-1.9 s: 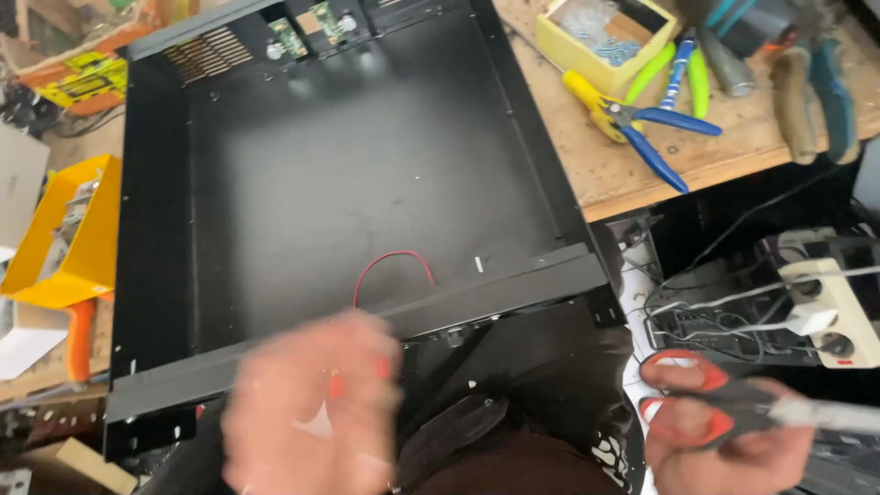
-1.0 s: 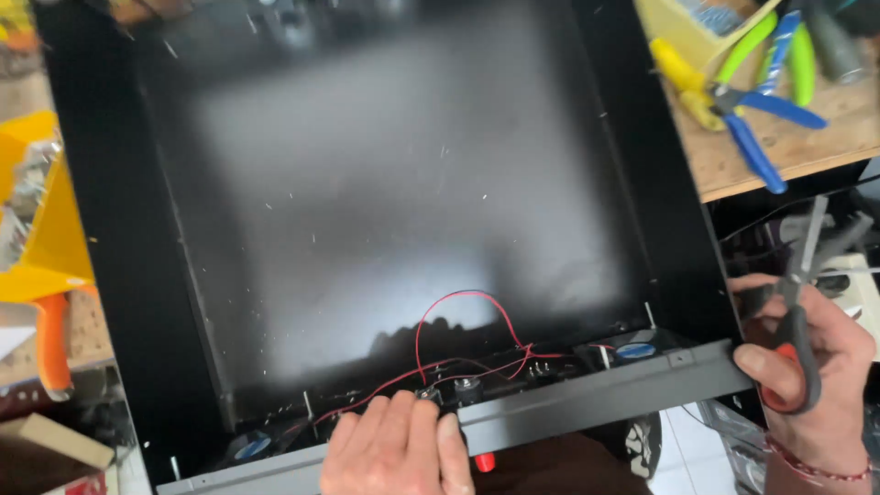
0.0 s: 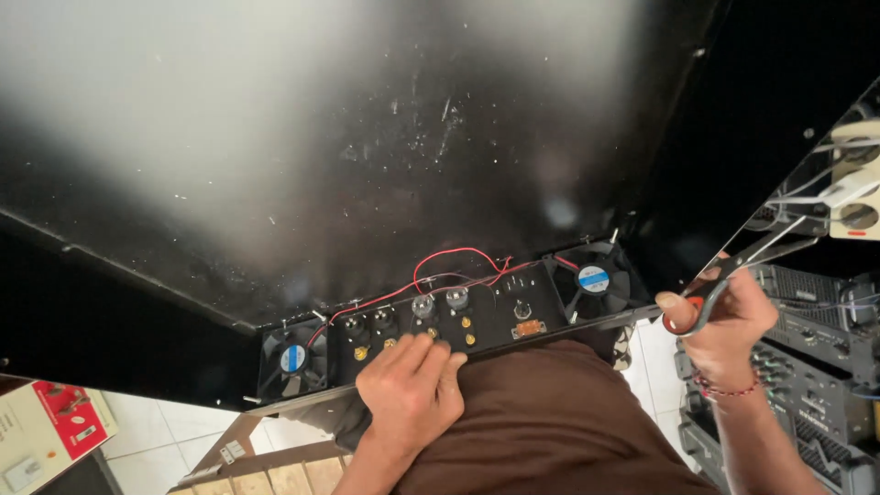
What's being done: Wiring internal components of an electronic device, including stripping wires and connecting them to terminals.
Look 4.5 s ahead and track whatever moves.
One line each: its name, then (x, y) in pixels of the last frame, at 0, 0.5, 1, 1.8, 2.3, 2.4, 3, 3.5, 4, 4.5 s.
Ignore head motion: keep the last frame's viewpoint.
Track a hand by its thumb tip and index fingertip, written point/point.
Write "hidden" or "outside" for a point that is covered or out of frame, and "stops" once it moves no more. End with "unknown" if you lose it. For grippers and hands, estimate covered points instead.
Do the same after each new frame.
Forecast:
black metal amplifier chassis: (406, 172) (432, 203) stops
scissors with black and orange handles: (736, 269) (849, 431) (700, 383) (540, 357) (543, 349) stops
thin red and black fan wires: (461, 254) (482, 302) (488, 296) (504, 277) (505, 278) (504, 276) (504, 280) (505, 281) (508, 268) (510, 284)
left hand: (455, 343)/(441, 361) (450, 295)/(467, 303) (449, 325)/(468, 318) (496, 302)/(512, 308) (502, 305)/(514, 311) (502, 302)/(511, 315) (504, 306)/(513, 318) (504, 307)/(514, 317) (510, 295)/(519, 300) (513, 312)/(508, 333)
right hand: (664, 294)/(701, 284) (792, 378)/(781, 391) (669, 438)/(640, 346) (527, 378)/(535, 396) (530, 378)/(549, 388) (527, 381)/(553, 388) (532, 388)/(551, 377) stops

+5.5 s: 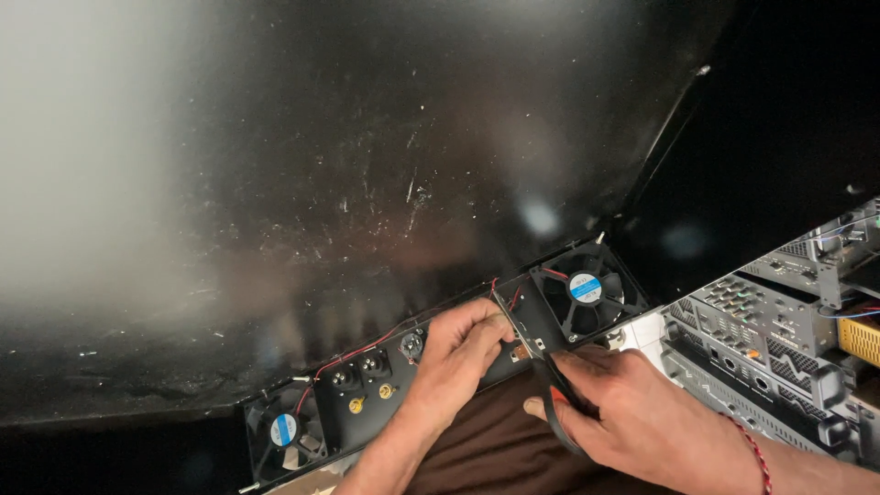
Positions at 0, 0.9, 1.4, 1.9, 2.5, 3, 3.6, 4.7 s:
scissors with black and orange handles: (540, 363) (565, 343) (552, 356) (544, 355) (540, 355) (543, 356) (566, 342) (548, 363)
left hand: (503, 325)/(504, 345) (491, 309)/(504, 318) (496, 306)/(511, 312) (503, 314)/(517, 325) (503, 316)/(508, 336) (503, 313)/(512, 327) (505, 310)/(514, 317) (496, 313)/(512, 313)
right hand: (535, 411)/(549, 387) (578, 335)/(533, 371) (549, 394)/(534, 387) (534, 401)/(563, 387) (526, 406)/(563, 396) (536, 400)/(547, 352) (583, 361)/(548, 384) (543, 411)/(583, 398)

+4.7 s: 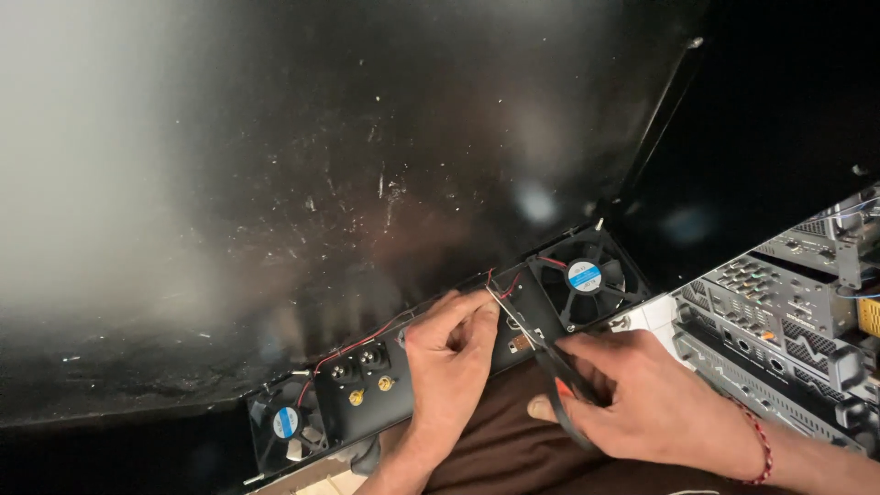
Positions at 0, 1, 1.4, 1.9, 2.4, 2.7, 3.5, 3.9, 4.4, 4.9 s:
scissors with black and orange handles: (543, 355) (556, 343) (557, 343) (549, 346) (547, 349) (559, 337) (580, 332) (615, 338) (614, 340) (612, 350)
thin red and black fan wires: (492, 294) (494, 292) (495, 291) (499, 292) (497, 293) (497, 293) (499, 289) (478, 282) (482, 297) (491, 303)
left hand: (488, 306)/(504, 305) (490, 301)/(501, 295) (490, 302)/(503, 295) (506, 305)/(515, 305) (501, 304)/(509, 298) (498, 301)/(506, 293) (496, 306)/(515, 292) (452, 284)/(461, 271) (479, 315)/(477, 287) (490, 317)/(488, 290)
right hand: (538, 403)/(578, 390) (562, 354)/(529, 376) (576, 360)/(537, 373) (566, 386)/(554, 329) (560, 383)/(546, 330) (575, 354)/(531, 351) (619, 330)/(556, 357) (665, 376)/(586, 348) (653, 386)/(591, 345) (642, 383)/(587, 348)

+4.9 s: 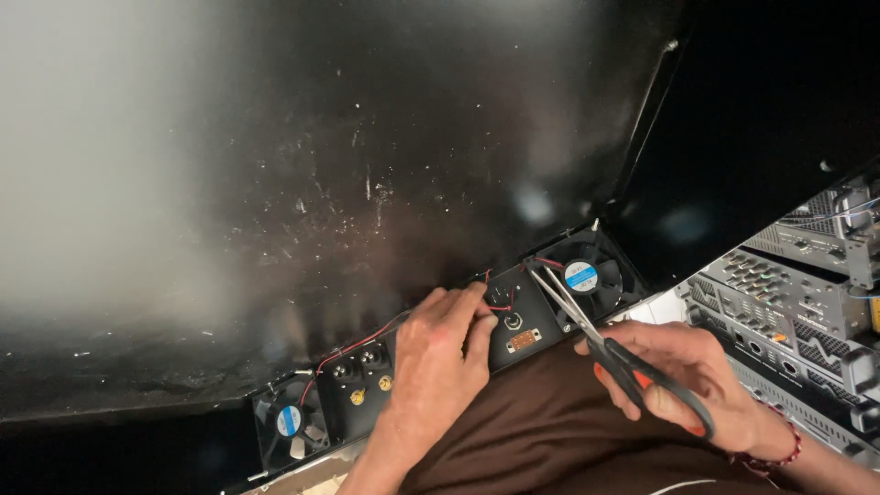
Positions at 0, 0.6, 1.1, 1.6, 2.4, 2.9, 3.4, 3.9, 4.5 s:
scissors with black and orange handles: (605, 349) (576, 360) (557, 351) (554, 353) (551, 353) (548, 356) (550, 354) (565, 335) (666, 410)
thin red and black fan wires: (488, 302) (493, 290) (498, 290) (500, 289) (500, 288) (498, 286) (498, 286) (497, 279) (490, 251)
left hand: (487, 317)/(485, 290) (496, 301)/(495, 281) (499, 302)/(495, 284) (503, 299)/(497, 283) (505, 300)/(497, 281) (502, 300)/(497, 285) (503, 300)/(497, 284) (502, 300)/(496, 281) (492, 299)/(491, 280)
right hand: (635, 381)/(581, 347) (581, 395)/(565, 386) (553, 395)/(551, 375) (550, 397)/(551, 369) (550, 395)/(558, 379) (541, 400)/(550, 372) (550, 392)/(548, 371) (585, 343)/(549, 366) (688, 446)/(642, 412)

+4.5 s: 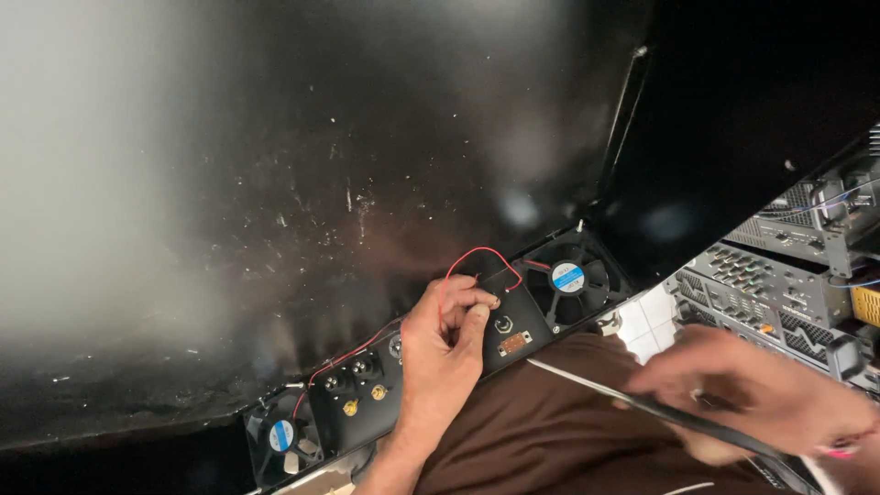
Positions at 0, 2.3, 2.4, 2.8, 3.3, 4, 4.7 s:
scissors with black and orange handles: (653, 408) hidden (628, 366) (399, 394) (397, 377) (413, 368) (420, 375)
thin red and black fan wires: (476, 257) (384, 323) (367, 339) (323, 380) (332, 379) (351, 366) (360, 361)
left hand: (479, 305)/(478, 286) (353, 364)/(362, 349) (337, 377)/(349, 362) (307, 398)/(313, 385) (320, 392)/(328, 375) (348, 379)/(359, 373) (366, 373)/(378, 385)
right hand: (676, 444)/(631, 412) (775, 321)/(790, 313) (607, 473)/(590, 382) (406, 460)/(379, 380) (403, 422)/(384, 360) (410, 408)/(405, 348) (418, 406)/(416, 346)

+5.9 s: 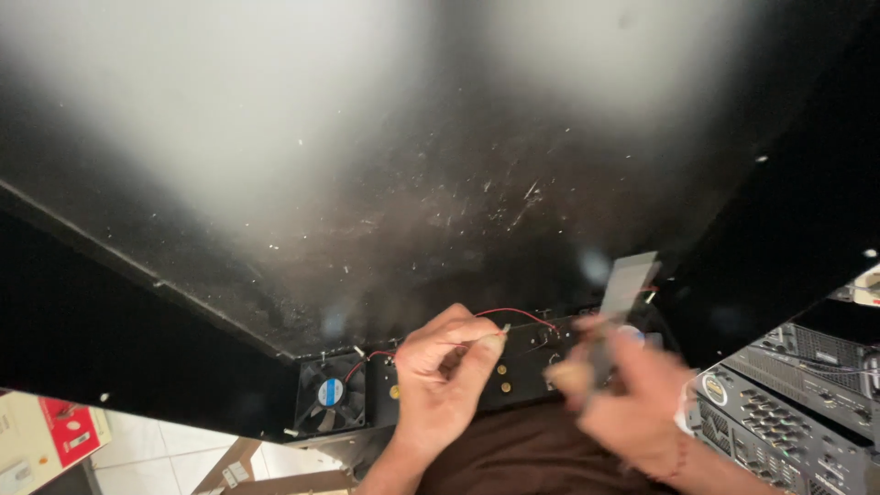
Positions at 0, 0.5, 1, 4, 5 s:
scissors with black and orange handles: (608, 337) (587, 367) (543, 359) hidden hidden
thin red and black fan wires: (488, 313) (515, 322) (496, 317) (532, 314) (517, 307)
left hand: (498, 334)/(506, 345) (501, 329)/(524, 310) (503, 335)/(508, 356) (518, 331)/(539, 324) (496, 332)/(503, 313)
right hand: (541, 349)/(560, 306) (549, 397)/(579, 333) (536, 390)/(548, 333) outside (570, 321)/(566, 304)

